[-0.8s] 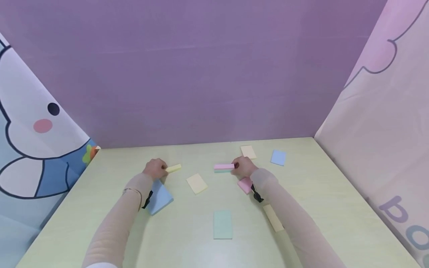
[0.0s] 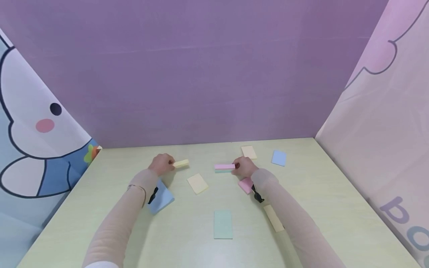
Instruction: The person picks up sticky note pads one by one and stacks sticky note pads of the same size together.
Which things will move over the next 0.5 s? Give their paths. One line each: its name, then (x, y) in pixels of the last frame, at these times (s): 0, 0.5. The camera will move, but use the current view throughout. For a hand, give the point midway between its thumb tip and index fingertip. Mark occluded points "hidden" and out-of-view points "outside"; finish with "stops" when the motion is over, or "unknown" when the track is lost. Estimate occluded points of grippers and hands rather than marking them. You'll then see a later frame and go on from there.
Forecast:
narrow yellow sticky note pad: (181, 163) (190, 163)
left hand: (173, 165) (182, 164)

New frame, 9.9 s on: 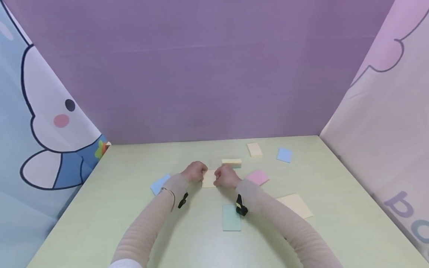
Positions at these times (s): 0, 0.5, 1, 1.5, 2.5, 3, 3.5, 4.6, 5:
right hand: (213, 180) (213, 180) (213, 180) (213, 180) (216, 183) (227, 207) (229, 219) stops

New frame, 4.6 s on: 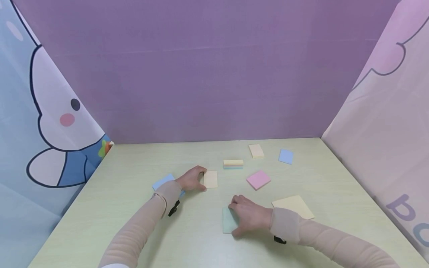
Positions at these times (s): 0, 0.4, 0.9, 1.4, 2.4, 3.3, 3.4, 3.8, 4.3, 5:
medium green sticky note pad: (231, 220) (230, 218) (229, 214) (228, 208) (223, 187) (216, 177) stops
right hand: (230, 221) (229, 220) (229, 216) (229, 210) (223, 189) (218, 179) (217, 178) (215, 179) stops

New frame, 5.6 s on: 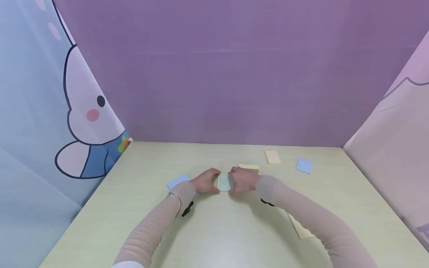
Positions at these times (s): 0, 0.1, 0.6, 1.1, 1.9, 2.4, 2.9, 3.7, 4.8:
right hand: (228, 184) (230, 184) (231, 185) (230, 186) (230, 185) (231, 185) (247, 179) (273, 191) (273, 188)

